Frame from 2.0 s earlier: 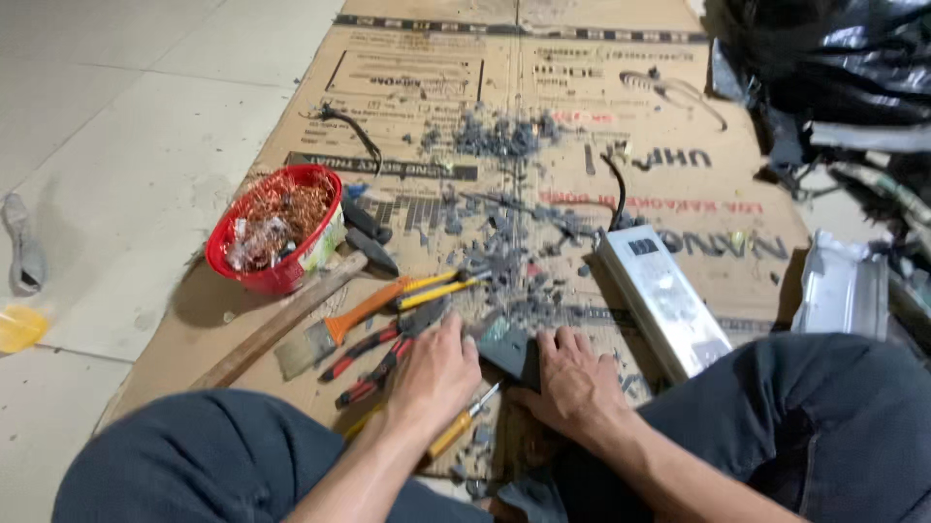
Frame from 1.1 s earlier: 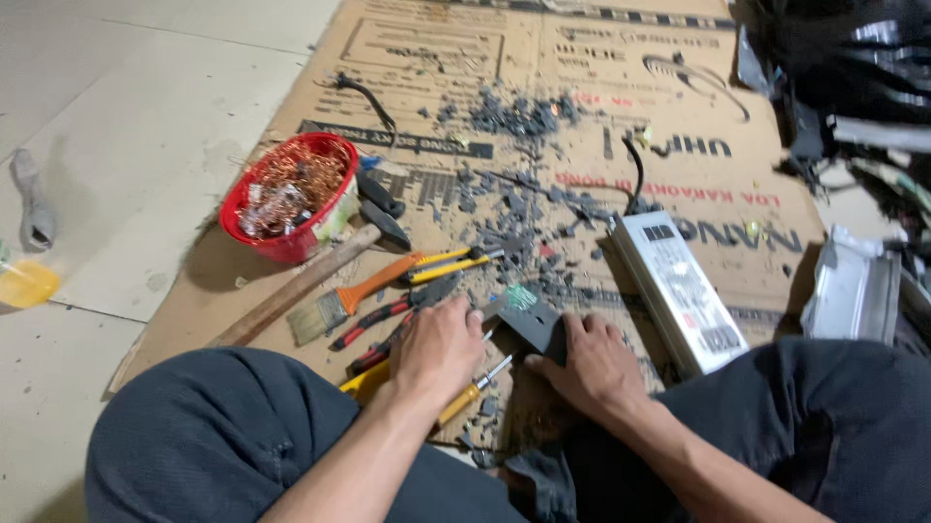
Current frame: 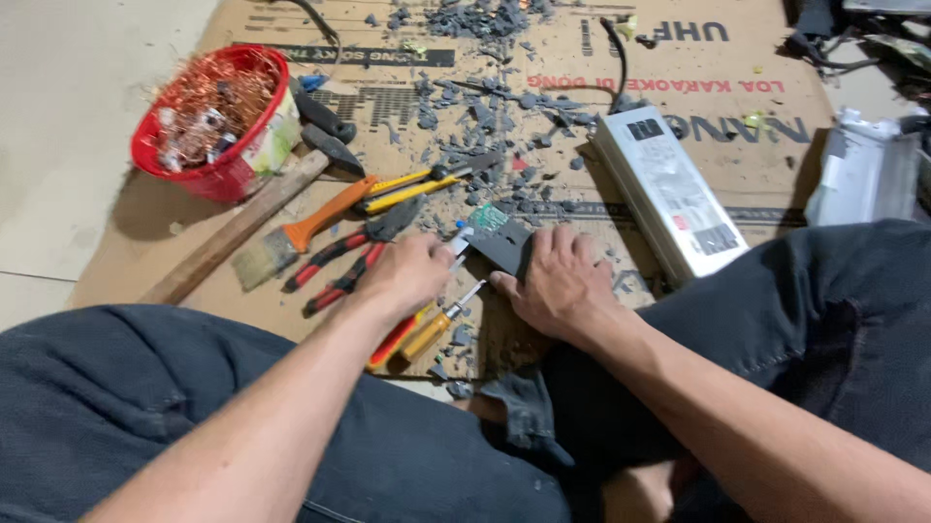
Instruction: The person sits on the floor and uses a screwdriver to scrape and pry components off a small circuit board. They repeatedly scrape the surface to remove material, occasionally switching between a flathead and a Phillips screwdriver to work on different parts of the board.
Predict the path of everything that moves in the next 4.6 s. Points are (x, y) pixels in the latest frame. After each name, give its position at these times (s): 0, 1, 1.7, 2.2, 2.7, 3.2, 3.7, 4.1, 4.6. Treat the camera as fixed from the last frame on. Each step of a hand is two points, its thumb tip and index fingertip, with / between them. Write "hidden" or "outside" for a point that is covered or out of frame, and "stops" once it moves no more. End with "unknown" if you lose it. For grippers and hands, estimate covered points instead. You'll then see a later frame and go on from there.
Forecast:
yellow-handled scraper knife: (404, 285) (400, 293) (396, 298) (395, 299) (383, 297) (389, 295) (381, 289) (389, 291) (394, 294)
left hand: (449, 266)/(452, 274) (452, 258)/(444, 272) (472, 262)/(459, 280) (464, 261)/(455, 281) (451, 260)/(441, 278) (463, 263)/(448, 284) (450, 250)/(440, 273) (460, 261)/(447, 283) (464, 252)/(454, 275)
right hand: (495, 276)/(543, 250) (492, 297)/(543, 252) stops

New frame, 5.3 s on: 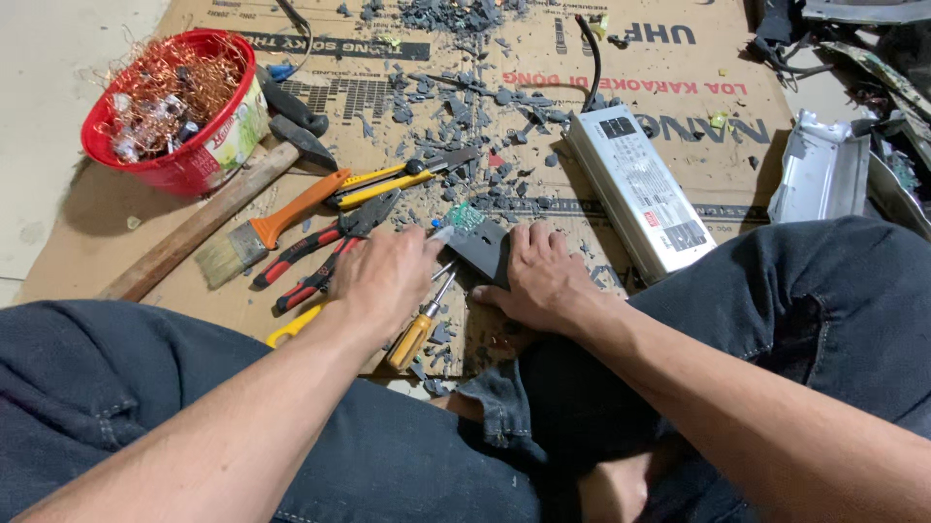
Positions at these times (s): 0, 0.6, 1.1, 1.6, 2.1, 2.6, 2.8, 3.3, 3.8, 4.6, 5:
yellow-handled scraper knife: (361, 288) (355, 294) (356, 292) (339, 277) (301, 299) (314, 291) (319, 293) (320, 292) (319, 307) (310, 299) (312, 289)
gray-coated green circuit board: (489, 250) (487, 250) (487, 251) (481, 271) stops
left hand: (441, 249)/(422, 272) (438, 259)/(416, 276) (445, 258)/(421, 273) (394, 249)/(383, 255) (401, 272)/(388, 294) (422, 272)/(399, 282) (432, 273)/(404, 287) (425, 280)/(403, 286) (419, 281)/(403, 296) (421, 275)/(393, 291) (410, 282)/(397, 287)
right hand: (473, 294)/(520, 249) (472, 296)/(519, 248) (472, 296)/(519, 248) (487, 317)/(509, 257) (472, 306)/(497, 258) (464, 294)/(496, 251) stops

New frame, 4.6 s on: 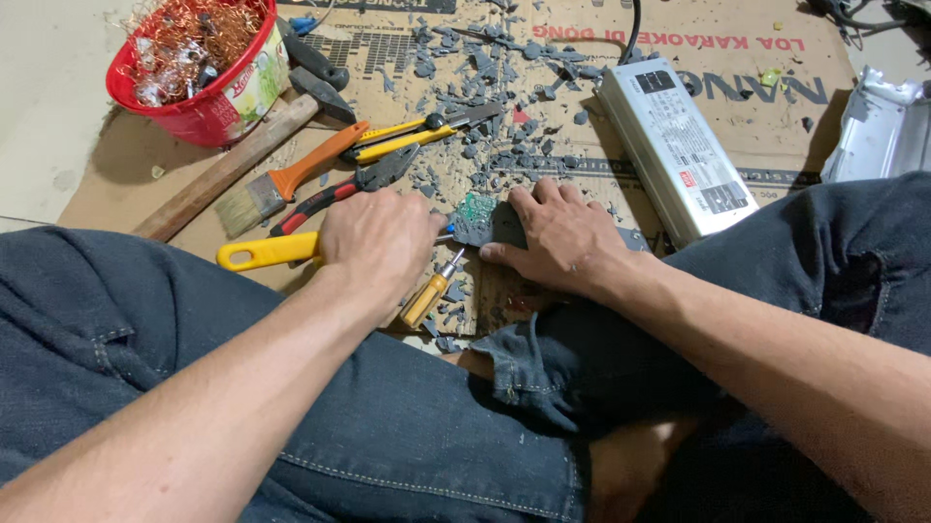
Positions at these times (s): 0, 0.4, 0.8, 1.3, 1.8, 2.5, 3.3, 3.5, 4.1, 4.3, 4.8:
left hand: (436, 225)/(408, 243) (425, 232)/(412, 240) (417, 227)/(414, 238) (427, 232)/(413, 245) (426, 231)/(419, 247) (425, 237)/(417, 249) (430, 231)/(405, 247) (432, 234)/(407, 247) (433, 237)/(407, 252) (435, 227)/(412, 244) (427, 217)/(406, 233)

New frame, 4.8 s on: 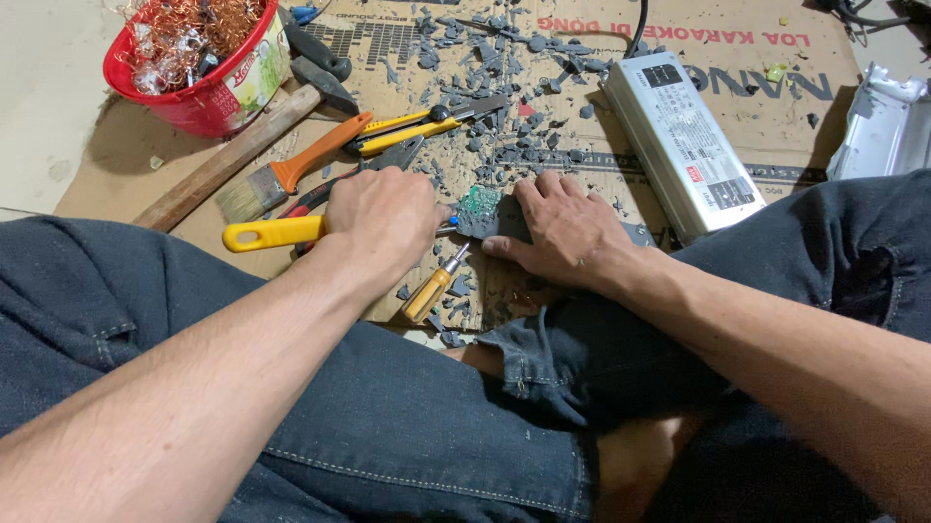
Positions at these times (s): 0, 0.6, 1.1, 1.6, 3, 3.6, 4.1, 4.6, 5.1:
yellow-handled scraper knife: (327, 227) (319, 241) (323, 238) (323, 242) (325, 229) (338, 200) (332, 238) (336, 246) (318, 225)
left hand: (433, 209)/(411, 224) (434, 220)/(408, 232) (433, 222)/(410, 235) (436, 222)/(412, 237) (430, 215)/(430, 224) (439, 200)/(440, 212) (438, 218)/(441, 236) (434, 229)/(450, 248) (433, 225)/(438, 243)
right hand: (478, 242)/(521, 203) (483, 247)/(518, 206) (482, 248)/(518, 206) (478, 250)/(517, 207) (481, 244)/(515, 204) (505, 267)/(519, 203) (515, 266)/(517, 209) (513, 270)/(521, 212) (508, 274)/(518, 212)

